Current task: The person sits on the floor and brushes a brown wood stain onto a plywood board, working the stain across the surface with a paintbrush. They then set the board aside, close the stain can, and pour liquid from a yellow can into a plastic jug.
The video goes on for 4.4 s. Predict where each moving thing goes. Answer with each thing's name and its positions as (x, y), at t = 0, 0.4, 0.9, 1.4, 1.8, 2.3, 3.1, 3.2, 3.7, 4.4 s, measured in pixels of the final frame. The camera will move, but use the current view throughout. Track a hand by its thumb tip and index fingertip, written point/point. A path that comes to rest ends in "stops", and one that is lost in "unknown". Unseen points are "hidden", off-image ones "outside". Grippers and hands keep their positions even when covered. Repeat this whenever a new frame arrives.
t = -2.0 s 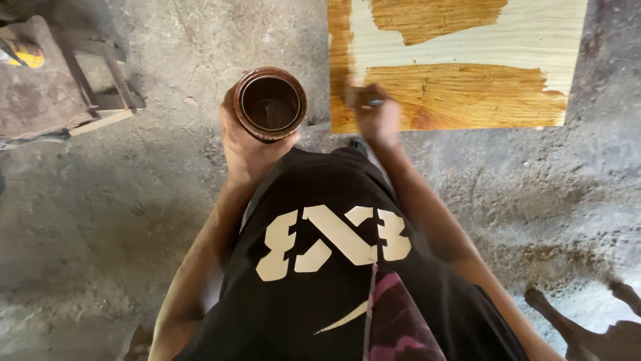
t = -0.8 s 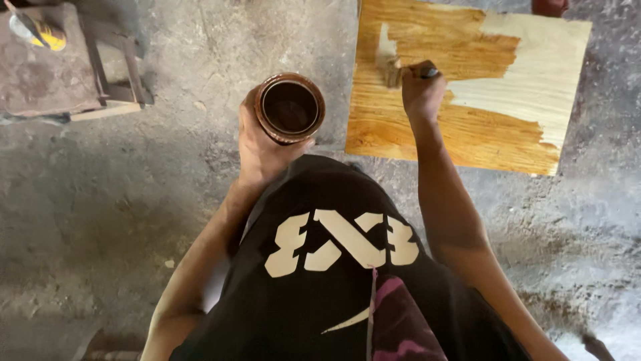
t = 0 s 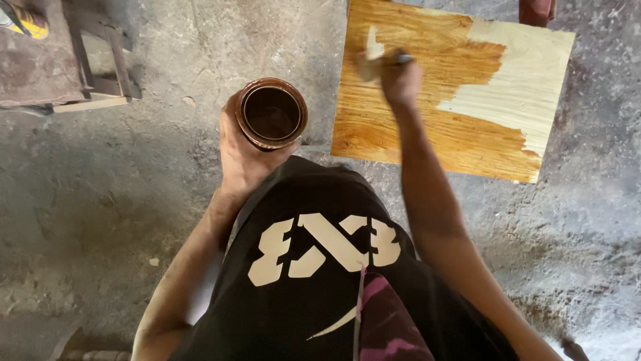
open can of brown stain: (270, 114) (273, 117) (262, 114) (286, 100) (324, 103) (339, 117) (350, 124) (348, 125) (389, 135) (453, 177)
paintbrush with yellow handle: (383, 61) (370, 49) (430, 21) (495, 18) (421, 21) (493, 29) (474, 97) (519, 111) (521, 205) (529, 246)
left hand: (293, 144)/(245, 93) (293, 143)/(246, 94) (288, 144)/(237, 95) (315, 124)/(270, 82) (350, 128)/(309, 83) (368, 140)/(326, 101) (370, 154)/(334, 107) (367, 153)/(332, 107) (389, 167)/(383, 110) (433, 202)/(465, 150)
right hand: (388, 40)/(393, 48) (370, 34)/(372, 37) outside/(420, 8) outside (430, 9)/(431, 11) (510, 1)/(519, 11) (476, 86)/(473, 90) (522, 106)/(520, 104) (526, 203)/(528, 204) (526, 246)/(534, 250)

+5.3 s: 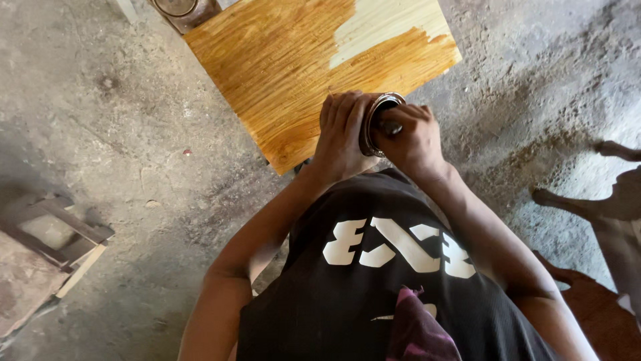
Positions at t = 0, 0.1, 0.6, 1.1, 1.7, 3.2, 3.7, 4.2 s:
open can of brown stain: (375, 124) (373, 122) (343, 87) (288, 116) (292, 106) (261, 119) (259, 164) (269, 144)
paintbrush with yellow handle: (386, 126) (390, 128) (448, 71) (333, 67) (334, 61) outside outside outside
left hand: (380, 143)/(364, 94) (377, 142)/(360, 95) (358, 112)/(314, 68) (317, 134)/(259, 106) (323, 128)/(271, 94) (298, 127)/(231, 118) (293, 162)/(234, 168) (304, 150)/(239, 146)
right hand: (375, 128)/(381, 118) (374, 129)/(380, 119) (469, 60)/(464, 60) (340, 49)/(333, 47) (336, 45)/(333, 47) outside outside outside

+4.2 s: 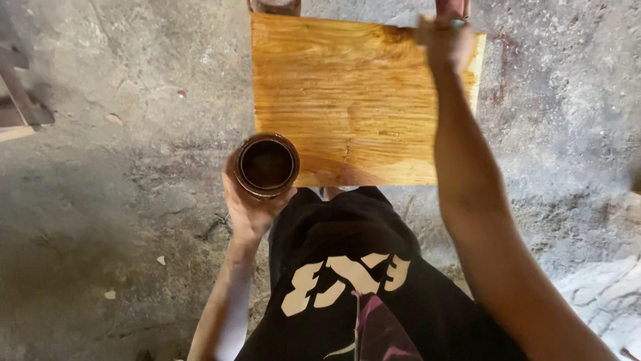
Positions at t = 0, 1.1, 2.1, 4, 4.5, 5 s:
open can of brown stain: (266, 165) (301, 149) (316, 151) (314, 142) (279, 134) (215, 148)
paintbrush with yellow handle: (439, 28) (491, 102) (473, 177) (453, 147) (343, 190) (339, 183)
left hand: (295, 188)/(239, 151) (321, 176)/(279, 128) (324, 184)/(303, 125) (328, 173)/(296, 119) (297, 164)/(261, 111) (242, 174)/(196, 130)
right hand: (429, 7)/(427, 12) (478, 87)/(476, 87) (463, 163)/(462, 157) (454, 147)/(455, 139) (350, 201)/(352, 194) (349, 188)/(340, 181)

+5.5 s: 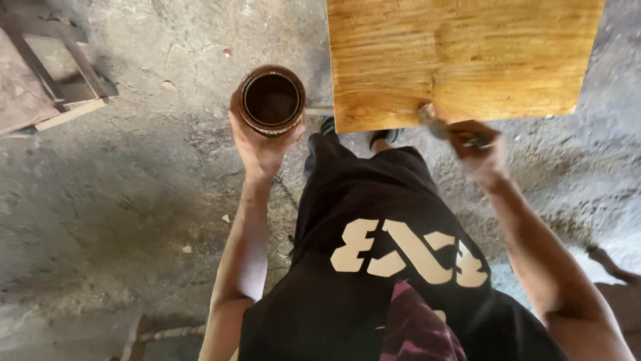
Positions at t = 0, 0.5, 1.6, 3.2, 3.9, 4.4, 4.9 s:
open can of brown stain: (270, 100) (282, 108) (323, 81) (396, 138) (395, 124) (338, 158) (304, 173)
paintbrush with yellow handle: (453, 131) (343, 40) (402, 18) outside (584, 100) (496, 108) (624, 81)
rectangular plywood board: (462, 30) (462, 30) (462, 30) (462, 30) (462, 30) (466, 16) outside
left hand: (305, 122)/(245, 85) (316, 126)/(253, 93) (351, 106)/(296, 63) (425, 155)/(357, 137) (420, 147)/(361, 111) (365, 177)/(307, 140) (331, 189)/(270, 158)
right hand: (441, 130)/(441, 126) (328, 46)/(331, 54) outside/(397, 5) outside (590, 83)/(587, 86) (452, 103)/(451, 93) (565, 38)/(568, 38)

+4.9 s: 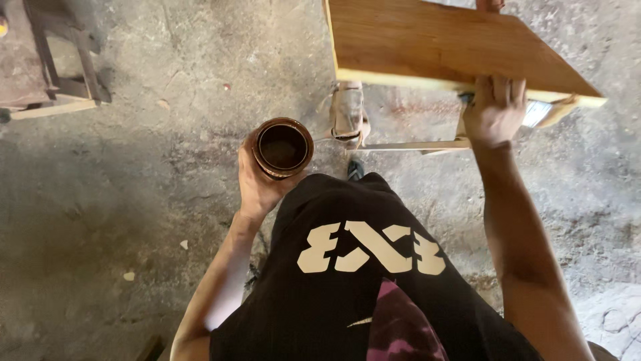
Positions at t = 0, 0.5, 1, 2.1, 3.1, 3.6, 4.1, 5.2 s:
open can of brown stain: (282, 148) (273, 143) (300, 144) (359, 88) (383, 77) (395, 99) (406, 127) (405, 71)
paintbrush with yellow handle: (523, 110) outside outside (537, 40) (471, 147) (455, 148) (420, 140) (439, 131)
rectangular plywood board: (451, 50) (476, 21) (442, 41) (413, 85) stops
left hand: (304, 173)/(255, 130) (299, 162)/(247, 133) (329, 155)/(272, 140) (374, 118)/(335, 72) (392, 118)/(361, 58) (396, 121)/(394, 69) (400, 152)/(409, 105) (420, 100)/(401, 33)
right hand: (482, 77)/(485, 80) outside outside (529, 45)/(533, 41) (460, 154)/(471, 148) (446, 148)/(458, 144) (405, 135)/(416, 131) (445, 125)/(438, 122)

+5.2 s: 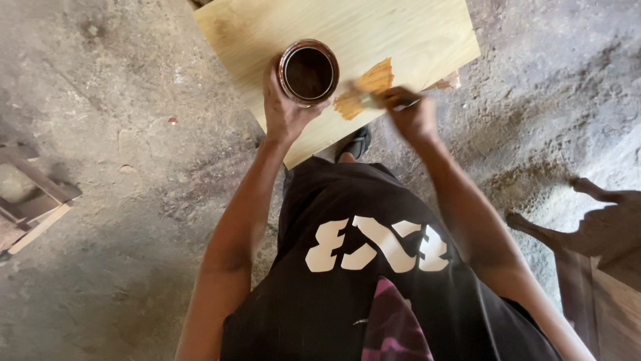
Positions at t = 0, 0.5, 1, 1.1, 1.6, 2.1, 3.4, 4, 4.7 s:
open can of brown stain: (307, 72) (307, 72) (304, 65) (304, 65) (301, 74) (298, 76) outside outside outside
paintbrush with yellow handle: (381, 100) (380, 96) (384, 79) (409, 62) (417, 25) (410, 41) (164, 55) outside outside
left hand: (342, 88)/(279, 37) (339, 98)/(285, 41) (328, 91)/(275, 33) (327, 89)/(273, 31) (327, 97)/(280, 41) (325, 93)/(277, 49) (40, 230)/outside outside outside
right hand: (384, 91)/(376, 91) (383, 97)/(383, 93) (383, 78)/(388, 77) (403, 55)/(405, 57) (417, 0)/(404, 6) (414, 34)/(408, 30) (176, 69)/(166, 61) outside outside

